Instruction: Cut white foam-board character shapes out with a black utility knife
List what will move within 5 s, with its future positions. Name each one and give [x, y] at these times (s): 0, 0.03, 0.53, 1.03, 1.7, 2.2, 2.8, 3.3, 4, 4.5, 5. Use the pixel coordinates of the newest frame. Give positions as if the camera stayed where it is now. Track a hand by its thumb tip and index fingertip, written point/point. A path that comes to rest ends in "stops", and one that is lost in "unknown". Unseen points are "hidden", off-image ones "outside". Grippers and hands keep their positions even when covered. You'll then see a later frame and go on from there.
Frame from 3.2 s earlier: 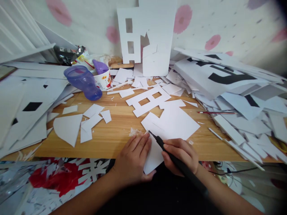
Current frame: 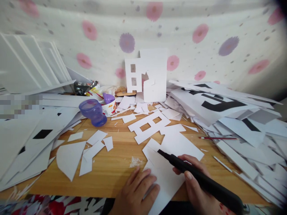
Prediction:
white foam-board character cutout: [168, 149] [168, 150] [170, 146] [171, 145] [170, 148] [168, 149] [171, 147] [170, 136] [163, 132] stops
black utility knife: [197, 177] [198, 177] [197, 176] [201, 181] [262, 184] outside [226, 192] [212, 153] [229, 144] [242, 177] [213, 159]
left hand: [153, 193]/[158, 188] [153, 193]/[158, 189] outside/[157, 186] [156, 211]/[153, 182] [134, 204]/[138, 184] [139, 202]/[137, 183] outside/[152, 201] outside/[179, 212] [165, 188]/[170, 165] [166, 184]/[165, 158] [159, 173]/[162, 157]
right hand: [186, 171]/[184, 159] [186, 171]/[185, 160] [188, 171]/[186, 161] [192, 177]/[190, 165] [253, 184]/[254, 175] outside/[283, 191] [213, 187]/[197, 167] [202, 142]/[196, 142] [216, 135]/[212, 140] [202, 159]/[201, 157] [175, 151]/[176, 151]

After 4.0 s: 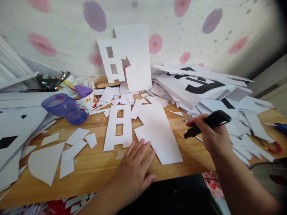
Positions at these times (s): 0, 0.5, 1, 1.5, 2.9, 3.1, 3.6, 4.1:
black utility knife: [206, 124] [216, 151] [193, 140] [184, 143] [181, 149] [181, 159] [184, 126] [177, 120]
left hand: [151, 172]/[155, 151] [152, 168]/[151, 145] [146, 160]/[148, 145] [146, 159]/[148, 142] [148, 159]/[148, 143] [147, 159]/[148, 142] [148, 159]/[152, 145] [158, 185]/[151, 145]
right hand: [195, 117]/[192, 122] [185, 140]/[183, 139] [160, 137]/[161, 138] [154, 136]/[155, 139] [152, 141]/[153, 141] [152, 145]/[154, 146] [163, 130]/[162, 131] [158, 134]/[158, 128]

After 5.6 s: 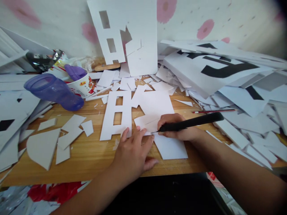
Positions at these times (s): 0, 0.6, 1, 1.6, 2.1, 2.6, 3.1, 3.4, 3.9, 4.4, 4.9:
white foam-board character cutout: [149, 109] [149, 109] [149, 110] [147, 109] [149, 109] [149, 109] [149, 109] [147, 108] [146, 107] [145, 109] [142, 109]
black utility knife: [189, 124] [195, 119] [193, 116] [186, 111] [190, 112] [188, 110] [221, 102] [216, 120] [207, 121] [211, 127] [193, 133]
left hand: [154, 159]/[153, 137] [154, 157]/[152, 137] [155, 158]/[153, 138] [154, 158]/[153, 138] [155, 157]/[153, 138] [155, 156]/[153, 138] [153, 151]/[151, 138] [152, 141]/[153, 126] [150, 136]/[146, 125] [147, 132]/[148, 128] [148, 137]/[153, 130]
right hand: [162, 134]/[159, 133] [168, 133]/[166, 129] [168, 131]/[166, 128] [168, 131]/[165, 127] [167, 130]/[166, 127] [169, 130]/[166, 126] [182, 112]/[183, 108] [178, 116]/[183, 114] [174, 114]/[178, 114] [173, 119]/[176, 117] [160, 126]/[164, 121]

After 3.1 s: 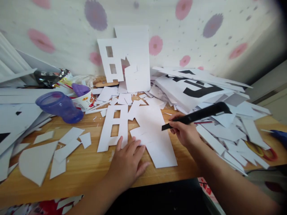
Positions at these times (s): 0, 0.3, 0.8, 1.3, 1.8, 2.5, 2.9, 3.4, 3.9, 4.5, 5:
white foam-board character cutout: [143, 122] [143, 121] [141, 120] [141, 122] [138, 122] [137, 121] [137, 122] [137, 122] [138, 124] stops
black utility knife: [196, 116] [195, 131] [189, 132] [191, 136] [177, 142] [168, 158] [176, 170] [197, 162] [198, 152] [198, 148] [199, 147]
left hand: [147, 160]/[145, 149] [147, 151]/[147, 136] [145, 147]/[141, 137] [142, 143]/[143, 139] [143, 147]/[147, 140] [144, 148]/[148, 139] [145, 148]/[147, 141] [145, 147]/[147, 141] [134, 134]/[138, 130] [129, 129]/[127, 133] [132, 144]/[131, 138]
right hand: [170, 124]/[171, 121] [167, 127]/[172, 126] [164, 126]/[168, 126] [164, 130]/[166, 129] [154, 136]/[157, 132] [154, 143]/[153, 140] [157, 151]/[156, 147] [169, 145]/[170, 142] [172, 141]/[172, 138] [174, 138]/[175, 136] [174, 137]/[176, 134]

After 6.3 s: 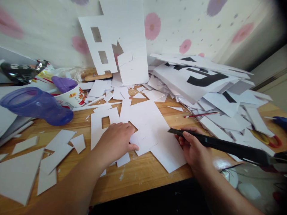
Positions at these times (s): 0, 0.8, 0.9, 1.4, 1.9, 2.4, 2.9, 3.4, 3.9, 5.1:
white foam-board character cutout: [139, 121] [136, 122] [135, 122] [134, 116] [135, 81] [132, 83] [128, 86] [126, 90] [128, 89] [135, 85]
black utility knife: [217, 145] [213, 147] [211, 145] [186, 138] stops
left hand: [137, 147]/[131, 139] [138, 142]/[133, 137] [137, 142]/[131, 138] [129, 136]/[124, 134] [89, 99]/[89, 104] [120, 113]/[123, 112] [118, 113]/[120, 107] [124, 116]/[124, 111] [123, 118]/[124, 110] [117, 113]/[119, 112]
right hand: [183, 132]/[184, 130] [181, 131]/[182, 123] [185, 128]/[183, 120] [183, 120]/[179, 108] [151, 105]/[151, 101] [149, 108]/[149, 104] [144, 111]/[144, 108] [141, 115]/[141, 110] [139, 116]/[151, 104] [142, 112]/[150, 107]

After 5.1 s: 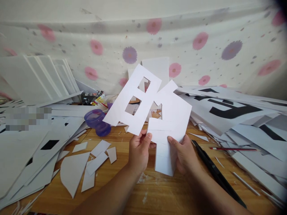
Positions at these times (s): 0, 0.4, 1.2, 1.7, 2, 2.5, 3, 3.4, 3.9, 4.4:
white foam-board character cutout: [164, 112] [161, 114] [161, 114] [166, 112] [166, 112] [167, 111] [167, 111] [176, 118] [183, 132] [176, 130]
left hand: [151, 132]/[151, 132] [160, 137]/[160, 134] [160, 138]/[161, 136] [161, 140]/[162, 140] [161, 140]/[161, 142] [160, 140]/[161, 142] [167, 143]/[162, 150] [163, 147]/[161, 154] [167, 162]/[156, 164] [165, 156]/[161, 159]
right hand: [168, 135]/[174, 131] [166, 138]/[174, 131] [168, 138]/[175, 129] [171, 135]/[176, 129] [170, 135]/[176, 129] [170, 135]/[175, 129] [170, 135]/[177, 128] [177, 139]/[171, 126] [170, 156]/[155, 140] [178, 141]/[169, 129]

